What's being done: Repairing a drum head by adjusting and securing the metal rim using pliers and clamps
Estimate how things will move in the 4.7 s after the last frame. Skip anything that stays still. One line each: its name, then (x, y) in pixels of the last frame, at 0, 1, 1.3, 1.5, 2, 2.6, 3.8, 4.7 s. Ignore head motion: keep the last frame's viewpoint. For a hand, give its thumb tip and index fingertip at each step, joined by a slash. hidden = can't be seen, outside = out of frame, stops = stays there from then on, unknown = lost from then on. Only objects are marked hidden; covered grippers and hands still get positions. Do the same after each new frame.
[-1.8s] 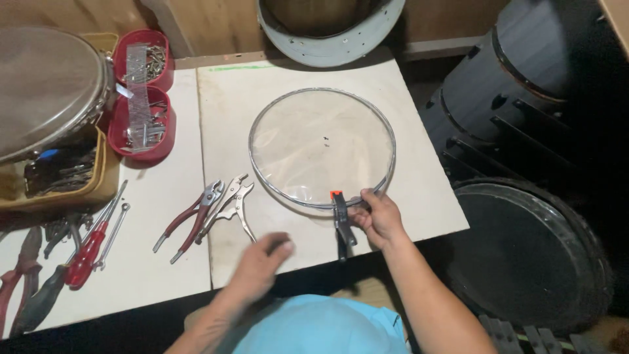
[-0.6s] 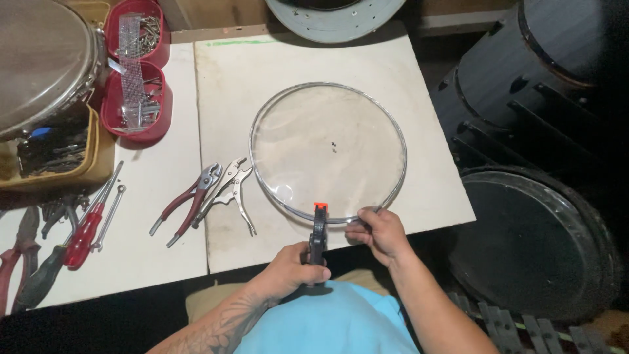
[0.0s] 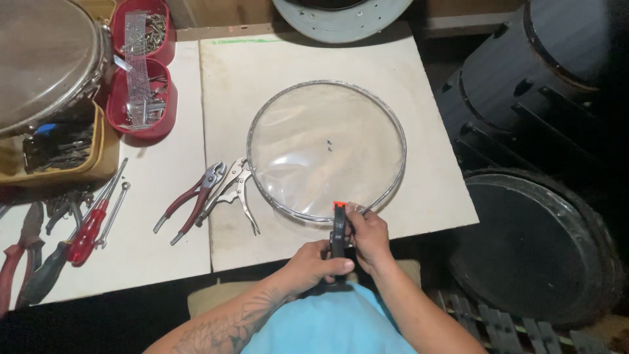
clear drum head with metal rim: (326, 151) (346, 128) (349, 128) (348, 128) (347, 137) (350, 145) (336, 135) (347, 119)
black spring clamp with orange tips: (338, 234) (377, 189) stops
left hand: (352, 264)/(350, 256) (253, 212)/(244, 198) (200, 216)/(183, 191) (199, 217)/(188, 197) (224, 192)/(217, 170) (262, 153)/(278, 149) (203, 226)/(184, 198) (187, 238)/(181, 219)
right hand: (348, 207)/(345, 212) (353, 232)/(351, 224) (340, 198)/(346, 189) (342, 195)/(348, 190) (341, 207)/(351, 200) (344, 218)/(346, 213) (339, 201)/(349, 195) (436, 133)/(415, 138)

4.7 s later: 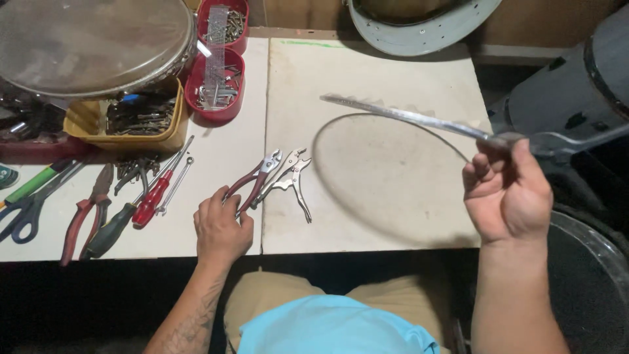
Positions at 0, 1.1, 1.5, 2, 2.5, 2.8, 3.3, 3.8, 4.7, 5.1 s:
clear drum head with metal rim: (423, 120) (375, 132) (371, 138) (371, 138) (373, 138) (375, 138) (374, 138) (379, 139) (385, 139) (391, 139)
silver locking pliers: (289, 178) (289, 178) (289, 178) (289, 178) (289, 178) (289, 178) (295, 191) (285, 195) (305, 222) (345, 235)
left hand: (243, 217)/(239, 198) (249, 210)/(241, 196) (251, 211)/(241, 198) (250, 210)/(242, 197) (247, 206)/(245, 191) (265, 196)/(265, 181) (282, 206)/(270, 195) (279, 221)/(272, 228) (304, 258)/(311, 221) (341, 278)/(351, 236)
right hand: (523, 139)/(501, 141) (421, 190)/(415, 180) (390, 212)/(389, 193) (390, 209)/(386, 194) (386, 205)/(388, 196) (384, 203)/(386, 198) (380, 204)/(386, 200) (380, 197)/(386, 200) (376, 195)/(385, 198) (375, 194)/(388, 202)

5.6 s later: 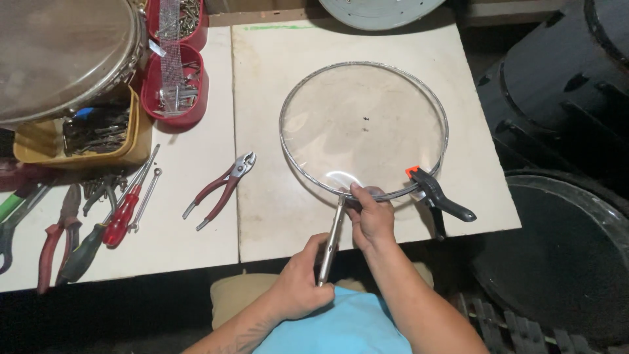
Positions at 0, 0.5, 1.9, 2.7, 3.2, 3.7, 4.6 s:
left hand: (325, 287)/(335, 241) (327, 284)/(339, 238) (327, 285)/(341, 230) (328, 284)/(345, 224) (333, 283)/(349, 227) (337, 282)/(348, 229) (319, 289)/(335, 233)
right hand: (352, 186)/(365, 194) (353, 184)/(364, 195) (359, 193)/(360, 200) (359, 191)/(357, 202) (359, 192)/(360, 205) (359, 192)/(359, 205) (349, 200)/(344, 212)

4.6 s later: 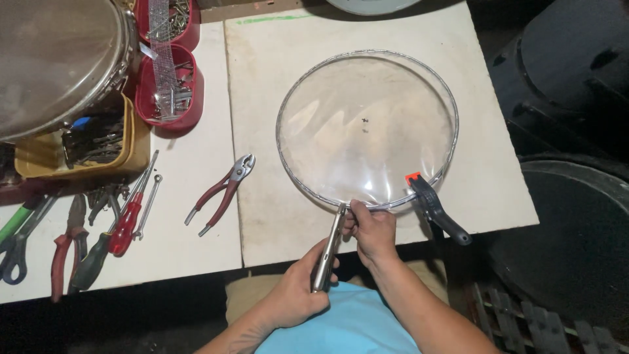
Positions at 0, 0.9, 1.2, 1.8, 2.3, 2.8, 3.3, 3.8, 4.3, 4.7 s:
clear drum head with metal rim: (367, 129) (368, 126) (370, 126) (373, 129) (376, 128) (376, 129) (366, 134) (374, 133) (372, 137) (353, 131)
silver locking pliers: (330, 247) (331, 247) (331, 248) (333, 246) (334, 246) (333, 245) (331, 244) (338, 231) (337, 232) (321, 221)
left hand: (321, 296)/(337, 237) (323, 296)/(339, 237) (324, 296)/(340, 237) (327, 296)/(342, 237) (330, 294)/(342, 237) (324, 292)/(343, 239) (326, 287)/(333, 266) (343, 251)/(324, 262) (258, 201)/(234, 178) (224, 203)/(220, 204)
right hand: (352, 200)/(348, 213) (352, 201)/(347, 214) (351, 201)/(347, 212) (354, 201)/(348, 210) (354, 200)/(348, 210) (354, 201)/(350, 210) (361, 245)/(360, 236) (322, 283)/(299, 281) (308, 273)/(313, 288) (290, 264)/(296, 282)

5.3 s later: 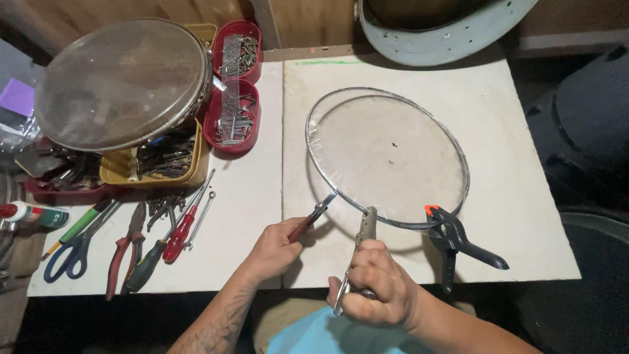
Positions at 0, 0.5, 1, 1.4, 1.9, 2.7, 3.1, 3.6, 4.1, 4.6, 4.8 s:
clear drum head with metal rim: (387, 156) (382, 160) (381, 158) (382, 157) (380, 157) (385, 161) (384, 161) (388, 162) (389, 166) (393, 174) (393, 174)
silver locking pliers: (362, 241) (361, 242) (362, 241) (364, 239) (360, 240) (357, 240) (359, 241) (359, 239) (353, 249) (345, 263) (326, 260)
slip-joint pliers with dark red handles: (310, 218) (313, 218) (315, 217) (317, 218) (319, 222) (323, 228) (329, 228) (334, 231) (313, 228) (283, 199) (276, 199)
left hand: (294, 246)/(314, 227) (294, 245)/(307, 248) (298, 247)/(318, 234) (298, 249)/(315, 242) (301, 250)/(307, 253) (311, 253)/(302, 258) (308, 256)/(325, 243) (315, 260)/(309, 261) (291, 262)/(303, 262) (272, 230)/(269, 225) (272, 226)/(265, 227)
right hand: (331, 282)/(351, 297) (330, 288)/(345, 303) (329, 283)/(345, 299) (332, 282)/(348, 298) (328, 286)/(346, 303) (325, 284)/(343, 302) (326, 285)/(343, 301) (327, 282)/(344, 300) (328, 283)/(337, 304) (321, 311)/(329, 319) (304, 317)/(313, 323)

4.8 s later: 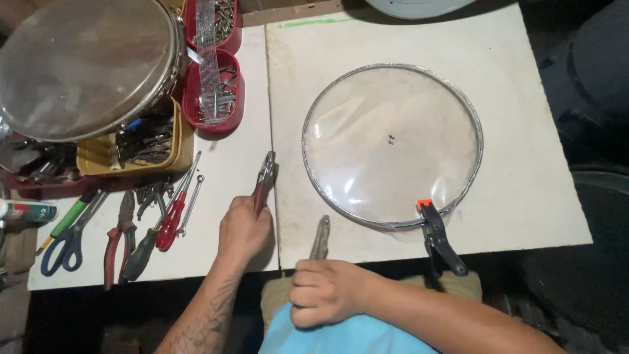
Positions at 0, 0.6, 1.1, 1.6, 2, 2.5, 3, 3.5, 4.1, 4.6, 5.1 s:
silver locking pliers: (319, 244) (284, 201) stops
slip-joint pliers with dark red handles: (263, 182) (236, 195) (267, 192) (240, 195) (240, 194) (243, 191) (240, 193) (236, 198) (236, 198) (236, 193) (236, 193)
left hand: (264, 208)/(258, 210) (246, 220)/(249, 208) (254, 232)/(260, 210) (243, 226)/(233, 205) (240, 219)/(233, 206) (242, 219)/(234, 207) (241, 219)/(233, 207) (238, 223)/(233, 212) (238, 226)/(233, 212) (237, 219)/(231, 205) (242, 219)/(232, 206)
right hand: (296, 307)/(307, 311) (332, 245)/(336, 240) (366, 226)/(361, 229) (365, 230)/(359, 231) (363, 229)/(361, 225) (376, 228)/(363, 227) (377, 228)/(358, 227) (377, 226)/(363, 225) (379, 272)/(365, 269) (302, 272)/(297, 268) (314, 286)/(317, 285)

